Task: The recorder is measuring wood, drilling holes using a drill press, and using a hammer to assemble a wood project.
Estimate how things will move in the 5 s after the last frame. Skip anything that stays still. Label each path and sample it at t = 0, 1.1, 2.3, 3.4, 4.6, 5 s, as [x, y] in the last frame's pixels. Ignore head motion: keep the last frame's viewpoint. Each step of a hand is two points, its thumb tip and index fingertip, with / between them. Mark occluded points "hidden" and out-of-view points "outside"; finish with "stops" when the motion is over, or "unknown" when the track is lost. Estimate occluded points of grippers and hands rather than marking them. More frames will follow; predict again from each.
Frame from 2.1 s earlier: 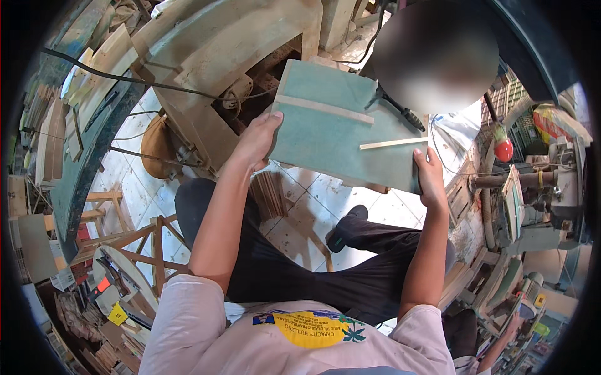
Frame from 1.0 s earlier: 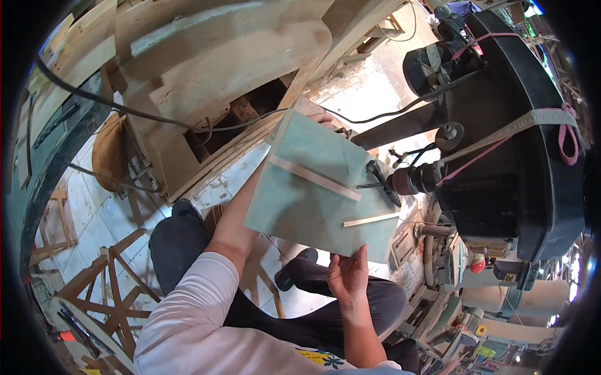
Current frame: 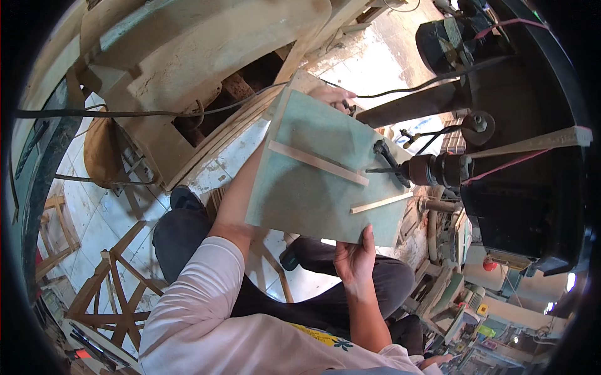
green drill press table board: [329, 171] [323, 169] [340, 185] [340, 179] stops
drill press feed handle with red knobs: hidden hidden hidden hidden [470, 151] [485, 169]
left hand: [347, 98]/[351, 102] [342, 101]/[345, 108] [340, 92]/[351, 106] [336, 118]/[325, 115] [341, 174]/[342, 161] [344, 169]/[345, 159]
right hand: [372, 226]/[358, 215] [357, 226]/[342, 215] [379, 226]/[370, 215] [378, 226]/[368, 215] [536, 226]/[520, 209] [534, 231]/[522, 215]

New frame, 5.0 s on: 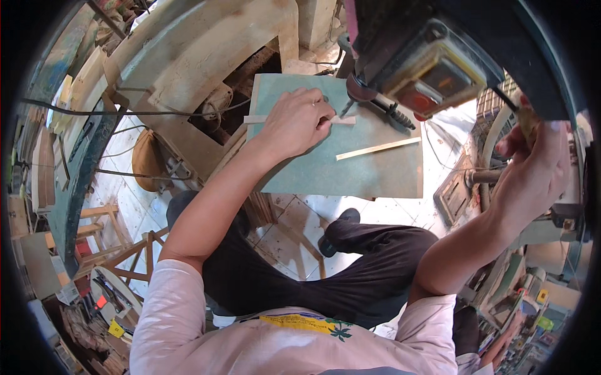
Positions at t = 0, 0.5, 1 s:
wide flat wooden strip: [300, 120] [283, 111] [283, 99]
drill press feed handle with red knobs: [488, 89] [510, 165] [497, 124]
right hand: [552, 109]/[528, 100] [563, 167]/[547, 152] [543, 219]/[523, 201]

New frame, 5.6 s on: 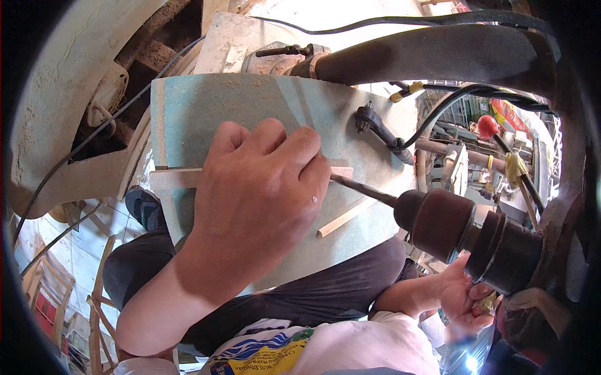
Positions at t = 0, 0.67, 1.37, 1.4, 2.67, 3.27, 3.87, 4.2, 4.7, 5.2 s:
drill press feed handle with red knobs: hidden [527, 200] [528, 199] [528, 199] [528, 201] [531, 197] [534, 197] [533, 196] [534, 188] [528, 191]

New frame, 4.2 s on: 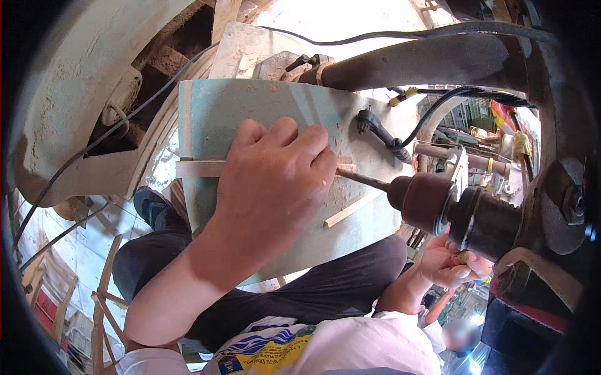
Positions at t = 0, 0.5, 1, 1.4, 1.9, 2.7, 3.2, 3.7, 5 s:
wide flat wooden strip: [266, 169] [264, 170] [264, 168] [263, 167] [265, 167] [215, 275] [266, 346] outside [180, 301]
thin pale wooden stick: [354, 207] [354, 207] [354, 207] [354, 207] [354, 207] [354, 207] [354, 207] [354, 207] [298, 240]
drill press feed handle with red knobs: [524, 186] [526, 179] [520, 182] [514, 184] [506, 187] [522, 180] stops
left hand: [316, 170]/[311, 171] [315, 171]/[312, 170] [314, 171]/[310, 171] [313, 174]/[310, 170] [311, 172]/[309, 169] [216, 250]/[222, 221] [252, 350]/[268, 332] outside/[295, 373] [147, 279]/[160, 274]
right hand: [469, 263]/[472, 251] [464, 254]/[477, 237] [456, 240]/[488, 219] [448, 216]/[468, 192] [482, 282]/[495, 259] [501, 292]/[511, 271] [512, 317]/[531, 276] [511, 325]/[529, 275] [321, 231]/[311, 225]

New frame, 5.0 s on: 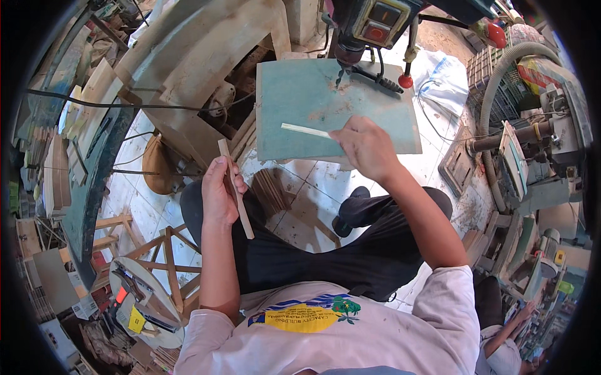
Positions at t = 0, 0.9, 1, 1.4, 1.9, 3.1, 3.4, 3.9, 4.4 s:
wide flat wooden strip: [236, 189] [237, 192] [265, 170] [292, 163] [276, 169] [284, 173] [277, 144] [304, 123] [306, 120]
thin pale wooden stick: [321, 133] [362, 99] [377, 104] [380, 108] [356, 114] [363, 94] [384, 100] [334, 107] [326, 114]
left hand: [220, 157]/[230, 160] [251, 164]/[250, 169] [271, 166]/[270, 154] [315, 160]/[317, 126] [295, 164]/[295, 129] [298, 173]/[288, 160] [314, 144]/[313, 131] [319, 123]/[314, 108] [305, 130]/[302, 111]
right hand: [344, 141]/[336, 136] [376, 119]/[373, 112] [389, 120]/[387, 112] [395, 131]/[394, 122] [376, 139]/[371, 127] [378, 115]/[375, 104] [402, 120]/[397, 109] [350, 108]/[346, 105] [362, 131]/[360, 114]

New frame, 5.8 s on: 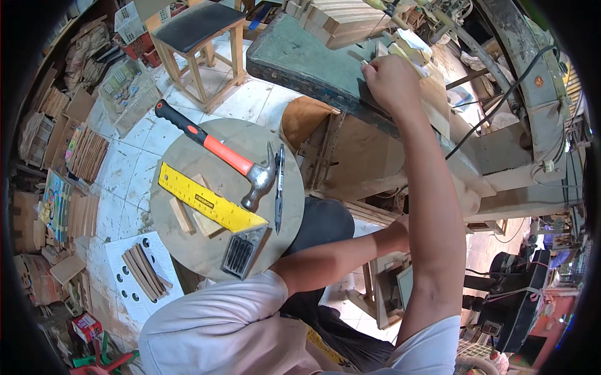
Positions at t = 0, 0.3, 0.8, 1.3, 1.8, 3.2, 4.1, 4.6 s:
small wooden dowel: [365, 65] [393, 130] [418, 240] [421, 309] [422, 309] [420, 312] hidden hidden
left hand: [431, 237]/[436, 225] [433, 246]/[440, 230] [445, 247]/[438, 256] [424, 307]/[423, 306] [426, 309]/[423, 308] [425, 311]/[422, 310] [440, 253]/[437, 254] [432, 235]/[430, 233]
right hand: [366, 68]/[373, 67] [371, 67]/[381, 68] [442, 272]/[444, 268] [422, 310]/[423, 309] [421, 309]/[418, 309] [420, 312]/[415, 312] [428, 300]/[427, 300] [363, 225]/[364, 218]

